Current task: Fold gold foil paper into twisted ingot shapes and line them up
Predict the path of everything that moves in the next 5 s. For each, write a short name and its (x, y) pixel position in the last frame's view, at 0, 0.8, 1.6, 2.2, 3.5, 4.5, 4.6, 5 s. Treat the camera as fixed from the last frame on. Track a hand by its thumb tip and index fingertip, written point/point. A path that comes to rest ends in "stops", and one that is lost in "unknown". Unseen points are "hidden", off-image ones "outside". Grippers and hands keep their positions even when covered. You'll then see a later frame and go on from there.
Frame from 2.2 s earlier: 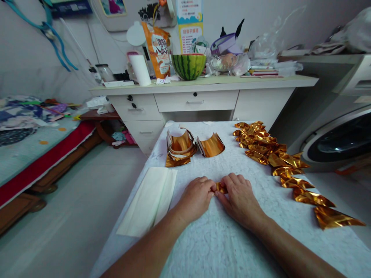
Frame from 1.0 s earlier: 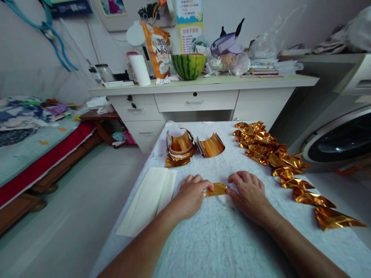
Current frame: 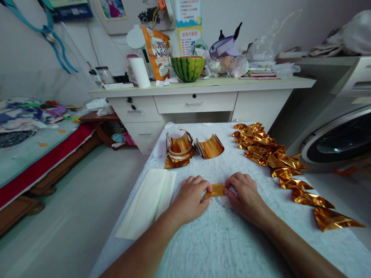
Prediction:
folded gold foil paper: (216, 190) (216, 190) (219, 185) (218, 182) (218, 184) (218, 190) stops
left hand: (207, 198)/(211, 194) (206, 193)/(206, 193) (210, 190)/(207, 199) (209, 188)/(205, 196) (209, 188)/(211, 185) (206, 189)/(211, 191) stops
right hand: (227, 190)/(226, 189) (225, 193)/(224, 189) (227, 186)/(228, 192) (232, 189)/(228, 176) (230, 188)/(227, 188) (227, 189)/(228, 192) stops

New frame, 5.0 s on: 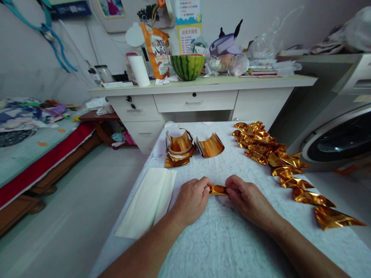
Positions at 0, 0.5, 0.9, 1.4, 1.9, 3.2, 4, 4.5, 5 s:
folded gold foil paper: (218, 190) (218, 193) (219, 195) (223, 187) (223, 191) (224, 195) stops
left hand: (207, 187)/(212, 191) (206, 187)/(209, 187) (205, 184)/(208, 184) (214, 187)/(213, 183) (214, 192)/(213, 189) (216, 197)/(212, 195) (217, 198)/(213, 196) (218, 197)/(214, 195) (218, 198)/(217, 192)
right hand: (228, 189)/(228, 192) (228, 187)/(229, 193) (229, 198)/(227, 195) (236, 188)/(234, 187) (237, 196)/(233, 193) (235, 196)/(234, 194) (236, 200)/(236, 198) (236, 198)/(236, 195) (237, 197)/(232, 194)

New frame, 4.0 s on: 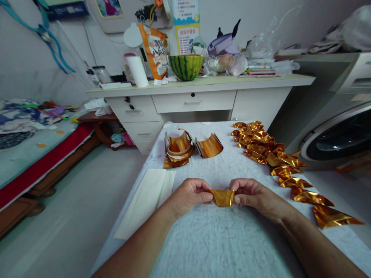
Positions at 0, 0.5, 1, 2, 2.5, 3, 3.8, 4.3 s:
folded gold foil paper: (223, 198) (223, 196) (224, 196) (223, 197) (222, 197) (222, 185) (220, 188) (219, 188)
left hand: (216, 198)/(212, 196) (217, 197)/(213, 195) (217, 198)/(215, 192) (217, 198)/(210, 195) (216, 197)/(210, 195) (209, 193)/(217, 199) (210, 189)/(213, 187) (208, 189)/(212, 188)
right hand: (235, 201)/(235, 198) (234, 198)/(234, 196) (235, 198)/(231, 195) (233, 195)/(233, 198) (232, 193)/(233, 196) (231, 183)/(230, 184) (227, 185)/(229, 188) (226, 186)/(227, 190)

